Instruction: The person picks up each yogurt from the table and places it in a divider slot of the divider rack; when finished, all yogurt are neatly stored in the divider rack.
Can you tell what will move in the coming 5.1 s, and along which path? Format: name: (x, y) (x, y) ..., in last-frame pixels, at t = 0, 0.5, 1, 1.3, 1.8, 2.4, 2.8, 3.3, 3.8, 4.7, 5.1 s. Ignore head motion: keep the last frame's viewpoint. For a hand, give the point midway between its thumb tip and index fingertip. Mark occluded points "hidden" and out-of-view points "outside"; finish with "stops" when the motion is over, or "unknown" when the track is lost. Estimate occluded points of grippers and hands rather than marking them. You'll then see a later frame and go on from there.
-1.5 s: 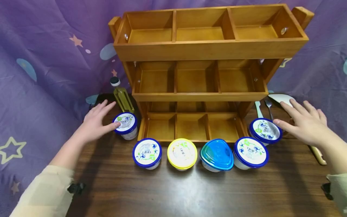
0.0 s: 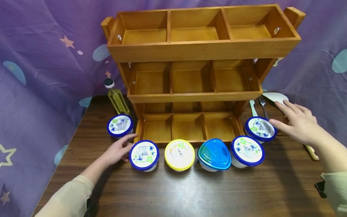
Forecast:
yogurt cup with blue-rimmed white lid: (261, 130) (261, 130) (261, 130) (261, 130) (260, 129) (261, 128) (264, 128) (274, 118) (285, 105) (260, 80) (250, 91)
right hand: (275, 110) (273, 114) (272, 120) (268, 128) (265, 134) (263, 132) (268, 131) (279, 121) (289, 110) (269, 90) (260, 102)

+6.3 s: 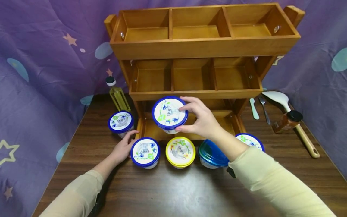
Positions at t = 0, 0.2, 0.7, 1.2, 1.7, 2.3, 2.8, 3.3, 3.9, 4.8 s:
yogurt cup with blue-rimmed white lid: (170, 115) (166, 117) (160, 121) (160, 123) stops
right hand: (183, 120) (179, 122) (171, 125) (169, 125) (170, 128) (175, 122) (199, 124) (222, 124) (242, 140) (248, 149)

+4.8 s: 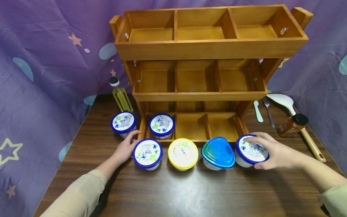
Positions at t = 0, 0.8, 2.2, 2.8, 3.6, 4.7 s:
yogurt cup with blue-rimmed white lid: (252, 151) (246, 122) (200, 123) (197, 126) stops
right hand: (252, 152) (250, 127) (204, 125) (202, 127) (217, 140) (224, 154)

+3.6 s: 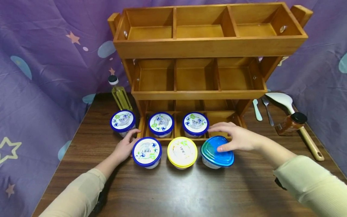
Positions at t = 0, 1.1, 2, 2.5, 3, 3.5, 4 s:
yogurt cup with teal triangular lid: (217, 153) (220, 154) (238, 126) (233, 123) stops
right hand: (216, 139) (223, 153) (244, 127) (238, 124) (238, 125) (231, 125) (200, 142)

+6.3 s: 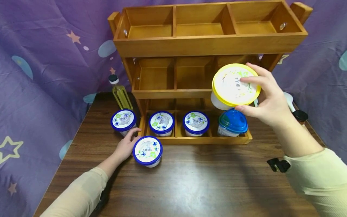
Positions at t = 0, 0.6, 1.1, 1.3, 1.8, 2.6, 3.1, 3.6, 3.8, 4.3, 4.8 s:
yogurt cup with yellow-rimmed lid: (235, 86) (251, 74) (247, 76) (246, 74) (245, 71) stops
right hand: (243, 94) (255, 85) (251, 87) (249, 85) (247, 78) (255, 84) (196, 126) (168, 151) (164, 149) (157, 150) (157, 152)

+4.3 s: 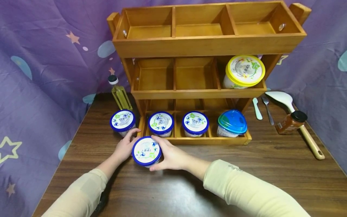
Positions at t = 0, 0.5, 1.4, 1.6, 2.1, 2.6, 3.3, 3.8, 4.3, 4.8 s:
yogurt cup with blue-rimmed white lid: (147, 152) (147, 152) (161, 148) (166, 145) (179, 123) (200, 81) (198, 77) (195, 73) stops
right hand: (157, 150) (156, 153) (171, 150) (176, 147) (189, 128) (209, 89) (206, 86) (201, 80) (204, 78) (207, 83)

